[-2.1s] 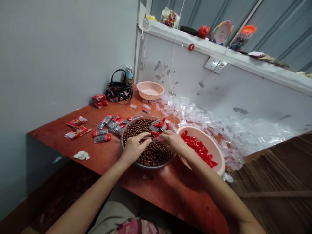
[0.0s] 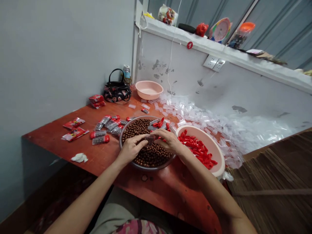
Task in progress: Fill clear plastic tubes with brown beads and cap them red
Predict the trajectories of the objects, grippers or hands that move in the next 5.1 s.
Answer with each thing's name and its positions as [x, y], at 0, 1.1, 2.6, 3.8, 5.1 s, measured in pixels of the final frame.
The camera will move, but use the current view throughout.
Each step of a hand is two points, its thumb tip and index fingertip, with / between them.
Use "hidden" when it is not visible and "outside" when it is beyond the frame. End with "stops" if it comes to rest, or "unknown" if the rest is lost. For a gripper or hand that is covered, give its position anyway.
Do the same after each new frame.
clear plastic tube: [150, 138] [144, 136] [144, 139] [144, 138] hidden
red plastic cap: hidden [157, 139] [147, 134] [148, 133] hidden
left hand: [147, 141]/[150, 136] [145, 138]/[146, 134] [146, 143]/[149, 138] [142, 139]/[145, 134] [134, 133]/[135, 127]
right hand: [156, 141]/[151, 135] [163, 141]/[163, 140] [153, 141]/[150, 136] [147, 143]/[145, 127] [159, 134]/[160, 134]

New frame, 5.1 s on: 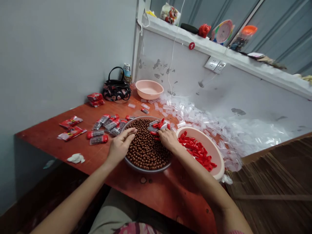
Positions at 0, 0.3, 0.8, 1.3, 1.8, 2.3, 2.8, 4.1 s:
clear plastic tube: [164, 126] [164, 126] [159, 130] [154, 134] [148, 139] [149, 139] [148, 141] [144, 141]
red plastic cap: hidden hidden hidden hidden hidden hidden [157, 145] [150, 140]
left hand: [134, 134]/[135, 128] [143, 141]/[146, 133] [142, 140]/[144, 135] [138, 139]/[141, 135] [135, 138]/[138, 133] [144, 142]/[146, 136] stops
right hand: [160, 135]/[160, 135] [163, 136]/[161, 133] [157, 133]/[152, 128] [155, 130]/[154, 130] [148, 144]/[146, 140] [149, 146]/[150, 133] [156, 142]/[155, 140] [153, 142]/[151, 140]

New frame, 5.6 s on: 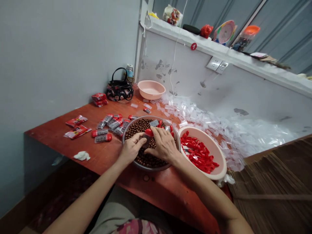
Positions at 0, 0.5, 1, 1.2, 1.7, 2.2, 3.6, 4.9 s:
clear plastic tube: [154, 124] [154, 124] [153, 124] [153, 124] [156, 134] [152, 145] [150, 140] [149, 140]
left hand: [146, 139]/[148, 133] [145, 138]/[146, 132] [125, 119]/[122, 113] [136, 130]/[136, 122] [151, 140]/[155, 135] [145, 139]/[146, 133] [148, 141]/[148, 135] [149, 142]/[151, 136]
right hand: [147, 146]/[151, 127] [145, 146]/[148, 126] [157, 123]/[157, 121] [156, 123]/[155, 122] [157, 137]/[158, 128] [155, 146]/[154, 148] [173, 132]/[171, 129] [161, 136]/[159, 131]

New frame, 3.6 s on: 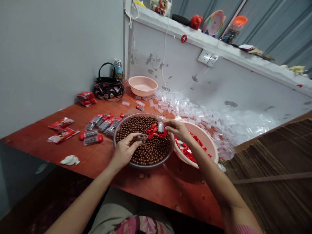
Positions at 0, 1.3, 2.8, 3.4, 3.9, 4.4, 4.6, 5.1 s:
clear plastic tube: [141, 138] [141, 138] [140, 146] [139, 137] [136, 137] [125, 138] [120, 138] [107, 139]
red plastic cap: hidden [151, 128] [144, 142] [141, 132] [138, 131] hidden hidden hidden
clear plastic tube: [161, 127] [161, 127] [161, 127] [161, 127] [161, 127] [160, 127] [157, 126] [148, 139]
left hand: [139, 139]/[140, 133] [140, 141]/[143, 134] [143, 148]/[148, 145] [139, 140]/[141, 133] [138, 138]/[140, 132] [114, 118]/[111, 111] [126, 126]/[126, 120] [135, 135]/[136, 129]
right hand: [165, 128]/[164, 125] [152, 133]/[150, 128] [147, 147]/[146, 143] [143, 147]/[143, 126] [138, 145]/[140, 126] [161, 127]/[164, 127] [155, 129]/[160, 126] [153, 142]/[149, 143]

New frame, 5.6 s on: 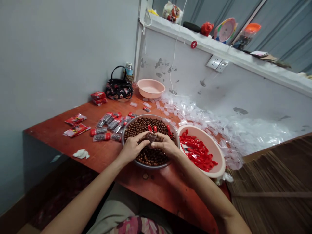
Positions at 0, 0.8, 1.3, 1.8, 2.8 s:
clear plastic tube: [151, 137] [151, 139] [142, 131] [143, 132] [145, 142]
red plastic cap: [150, 129] [150, 129] [150, 129] [151, 129] [147, 137]
left hand: [149, 141]/[150, 132] [147, 142]/[150, 136] [141, 133]/[141, 129] [142, 134]/[142, 129] [145, 144]/[149, 139]
right hand: [152, 145]/[151, 139] [154, 145]/[153, 142] [166, 131]/[164, 131] [151, 136]/[154, 134] [151, 144]/[152, 143]

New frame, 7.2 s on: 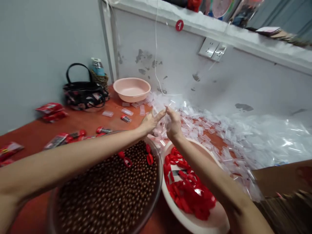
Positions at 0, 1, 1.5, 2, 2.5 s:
bunch of clear plastic tubes: [161, 117] [118, 181] [119, 175] [119, 176] [122, 163]
left hand: [161, 115]/[160, 112] [98, 184]/[108, 162] [113, 209]/[124, 188] unknown
right hand: [168, 109]/[165, 107] [137, 204]/[137, 195] [121, 203]/[121, 185] [131, 194]/[128, 182] [131, 194]/[131, 196]

